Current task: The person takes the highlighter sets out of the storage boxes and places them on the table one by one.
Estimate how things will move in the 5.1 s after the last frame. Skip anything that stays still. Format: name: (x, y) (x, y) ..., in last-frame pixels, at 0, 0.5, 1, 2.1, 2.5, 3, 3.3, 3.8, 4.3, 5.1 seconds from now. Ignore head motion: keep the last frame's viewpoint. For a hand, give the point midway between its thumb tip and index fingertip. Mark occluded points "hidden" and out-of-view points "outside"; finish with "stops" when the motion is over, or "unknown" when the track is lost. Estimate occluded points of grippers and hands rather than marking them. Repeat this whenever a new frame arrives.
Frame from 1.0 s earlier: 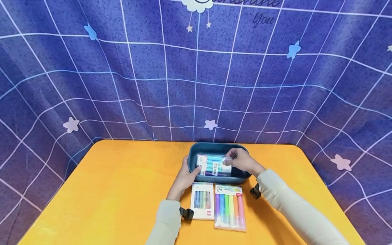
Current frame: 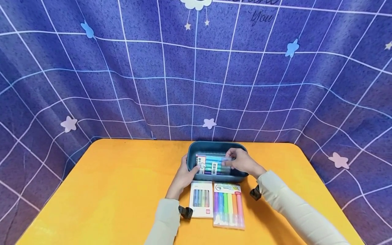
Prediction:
clear pack of blue, green and purple highlighters: (214, 165) (214, 164) (214, 165) (213, 165) (214, 165) (215, 164) (216, 164) (217, 164) (219, 162) (220, 160)

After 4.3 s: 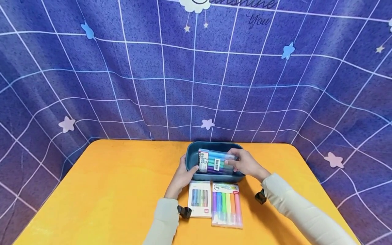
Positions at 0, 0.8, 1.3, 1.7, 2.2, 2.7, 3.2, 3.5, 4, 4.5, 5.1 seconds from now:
clear pack of blue, green and purple highlighters: (217, 162) (219, 160) (220, 158) (223, 158) (225, 159) (228, 160) (231, 164) (237, 166) (242, 169) (245, 174) (250, 182)
right hand: (221, 161) (223, 159) (225, 157) (228, 157) (231, 159) (234, 160) (238, 165) (245, 167) (250, 174) (253, 179) (257, 187)

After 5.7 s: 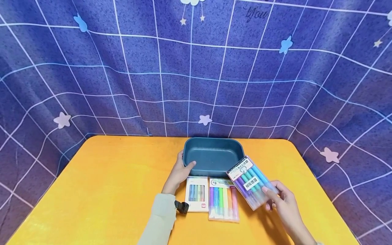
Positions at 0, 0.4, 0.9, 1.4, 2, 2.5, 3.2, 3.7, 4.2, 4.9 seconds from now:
clear pack of blue, green and purple highlighters: (251, 182) (253, 185) (256, 189) (258, 193) (258, 193) (258, 193) (256, 193) stops
right hand: (259, 188) (261, 190) (263, 194) (264, 198) (264, 199) (263, 199) (261, 200) (261, 203) (265, 205) (268, 205)

